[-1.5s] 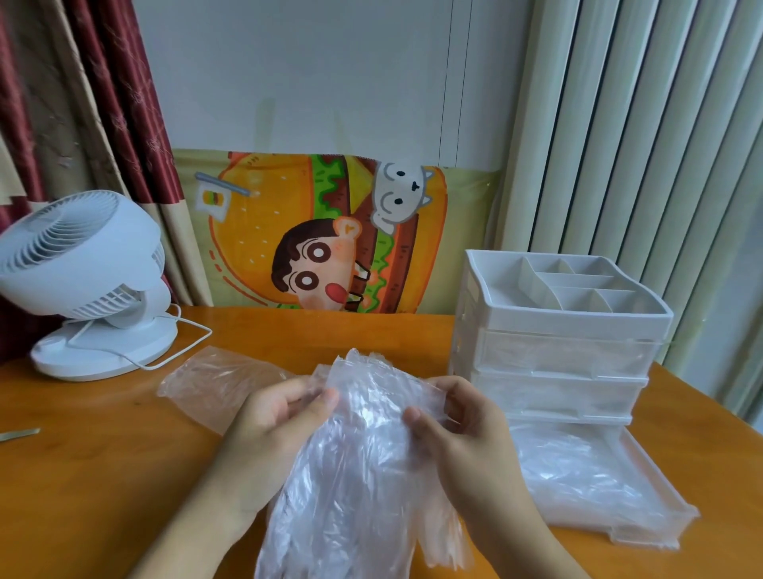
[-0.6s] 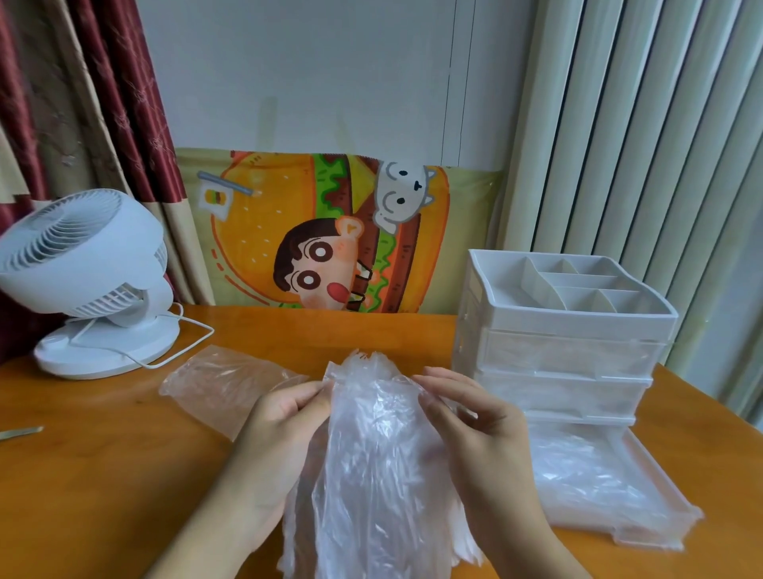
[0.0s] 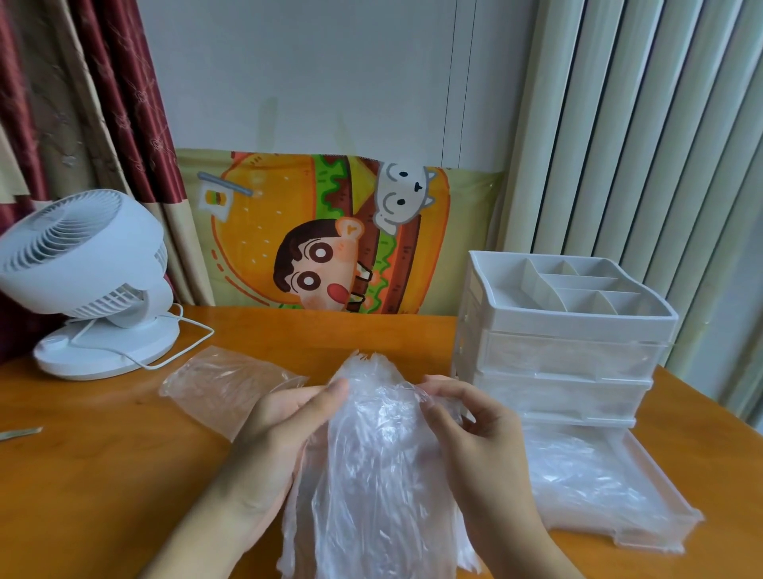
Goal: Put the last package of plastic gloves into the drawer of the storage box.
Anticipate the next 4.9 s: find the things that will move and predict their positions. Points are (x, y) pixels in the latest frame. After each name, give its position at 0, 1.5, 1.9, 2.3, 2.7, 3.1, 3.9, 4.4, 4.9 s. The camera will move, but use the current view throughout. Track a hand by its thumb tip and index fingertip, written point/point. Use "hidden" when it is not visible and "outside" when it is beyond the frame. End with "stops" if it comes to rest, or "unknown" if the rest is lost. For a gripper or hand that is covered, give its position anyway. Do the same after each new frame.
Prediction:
bunch of clear plastic gloves: (379, 475) (375, 490) (372, 490) (386, 493) (376, 457) (367, 454) (368, 443) (366, 437) (376, 438)
left hand: (349, 361)/(372, 400) (368, 400)/(395, 432) (367, 406)/(385, 421) (391, 441)/(405, 424) (350, 411)/(370, 391) (361, 390)/(356, 407) (347, 394)/(321, 448) (329, 389)/(309, 429) (400, 407)/(387, 409)
right hand: (422, 398)/(418, 392) (398, 416)/(404, 422) (384, 423)/(396, 412) (400, 427)/(404, 424) (387, 420)/(405, 374) (416, 400)/(415, 417) (417, 418)/(422, 439) (415, 426)/(435, 454) (380, 415)/(373, 433)

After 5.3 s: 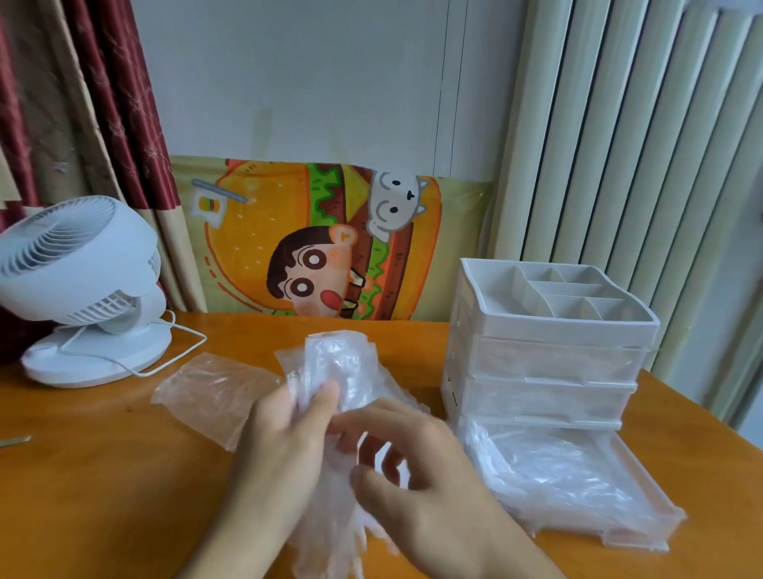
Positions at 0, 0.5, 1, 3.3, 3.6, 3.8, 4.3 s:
bunch of clear plastic gloves: (334, 442) (436, 503) (603, 348) (561, 470) (581, 476) (588, 483) (580, 483)
left hand: (337, 372)/(343, 392) (414, 465)/(436, 453) (537, 423)/(577, 395) unknown
right hand: (363, 471)/(329, 443) (426, 467)/(430, 434) (658, 380)/(660, 378) (555, 498)/(516, 416) (601, 489)/(555, 433) (619, 475)/(586, 465) (598, 479)/(614, 476)

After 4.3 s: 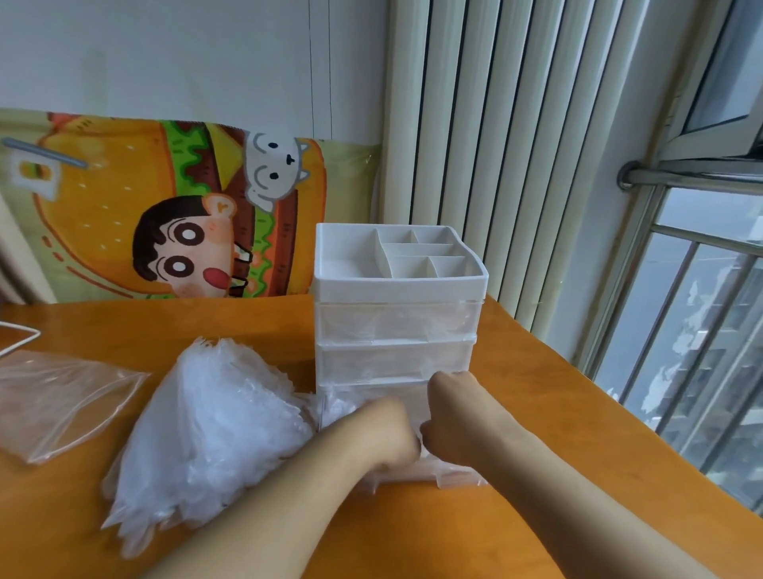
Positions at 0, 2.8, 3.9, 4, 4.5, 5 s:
bunch of clear plastic gloves: (405, 436) (367, 436) stops
bunch of clear plastic gloves: (205, 430) (120, 460) (140, 477) (138, 469) (126, 450) (98, 453)
left hand: (402, 442)/(402, 446) (91, 432)/(102, 414) (113, 400)/(99, 458) (95, 390)/(100, 441) (78, 386)/(30, 450) (63, 381)/(10, 456)
right hand: (439, 427)/(446, 424) (182, 411)/(180, 418) (208, 414)/(236, 447) (211, 416)/(233, 445) (253, 393)/(247, 417) (213, 409)/(207, 404)

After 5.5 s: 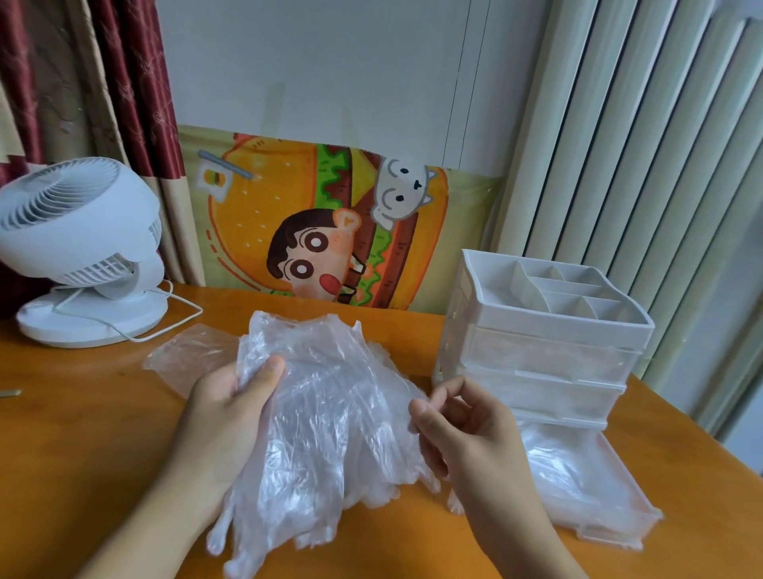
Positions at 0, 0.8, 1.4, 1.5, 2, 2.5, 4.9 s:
bunch of clear plastic gloves: (316, 430) (326, 442) (350, 459) (351, 459) (360, 469) (364, 464) (526, 382)
left hand: (283, 357)/(260, 412) (316, 367)/(310, 403) (345, 399)/(356, 396) (337, 408)/(357, 390) (347, 435)/(364, 410) (349, 414)/(371, 395) (566, 436)/(582, 431)
right hand: (414, 404)/(432, 425) (383, 431)/(403, 456) (394, 421)/(397, 404) (397, 419)/(397, 412) (392, 428)/(388, 433) (415, 407)/(420, 411) (575, 411)/(575, 421)

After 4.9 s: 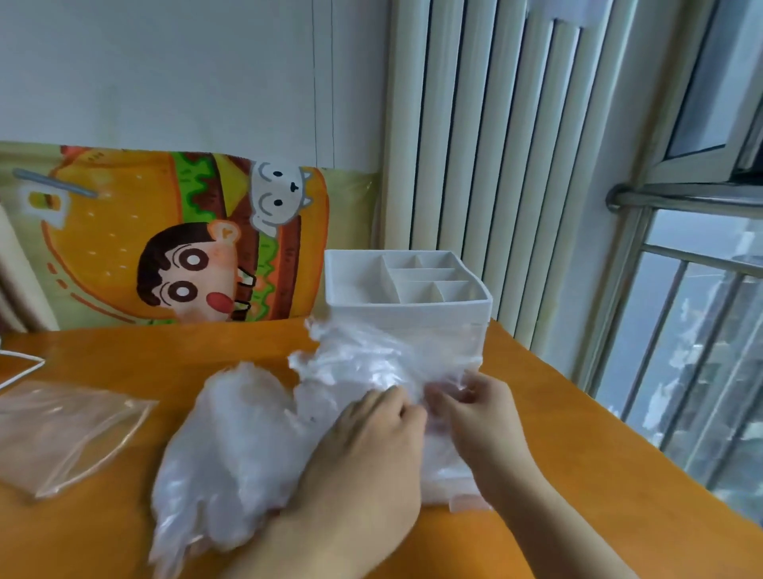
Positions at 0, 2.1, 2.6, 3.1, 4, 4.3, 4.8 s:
bunch of clear plastic gloves: (381, 376) (420, 440) (428, 450) (422, 451) (285, 472) stops
bunch of clear plastic gloves: (227, 460) (227, 460) (227, 460) (227, 460) (227, 460) (215, 461) (213, 467)
left hand: (409, 424)/(427, 414) (346, 484)/(331, 454) (380, 458)/(387, 444) (391, 456)/(383, 450) (218, 395)/(185, 410) (204, 432)/(205, 441) (202, 422)/(197, 445)
right hand: (433, 393)/(434, 402) (424, 473)/(383, 403) (408, 474)/(404, 455) (434, 454)/(396, 403) (382, 446)/(352, 440) (252, 465)/(218, 422) (217, 493)/(215, 463)

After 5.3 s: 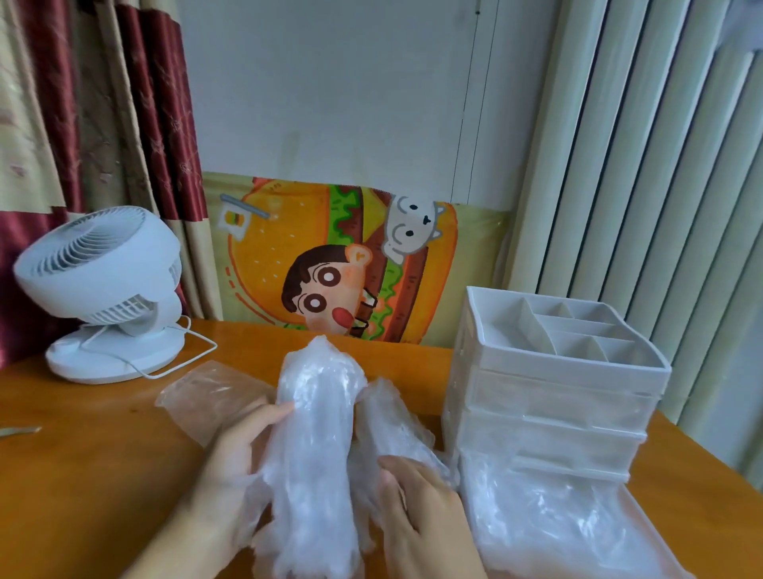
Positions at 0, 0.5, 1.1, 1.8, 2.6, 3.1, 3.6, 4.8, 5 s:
bunch of clear plastic gloves: (310, 460) (335, 500) (342, 518) (360, 505) (338, 514) (332, 519) (325, 505) (346, 534) (345, 531)
left hand: (316, 400)/(311, 406) (310, 437)/(315, 435) (325, 458)/(330, 463) (320, 424)/(312, 390) (340, 455)/(347, 445) (334, 446)/(331, 469) (315, 431)/(305, 465) (336, 433)/(341, 459) (319, 430)/(309, 465)
right hand: (378, 464)/(367, 459) (385, 465)/(381, 452) (408, 471)/(415, 451) (424, 461)/(421, 467) (413, 480)/(422, 504) (417, 493)/(424, 498) (449, 474)/(439, 465) (411, 476)/(443, 512) (413, 478)/(446, 514)

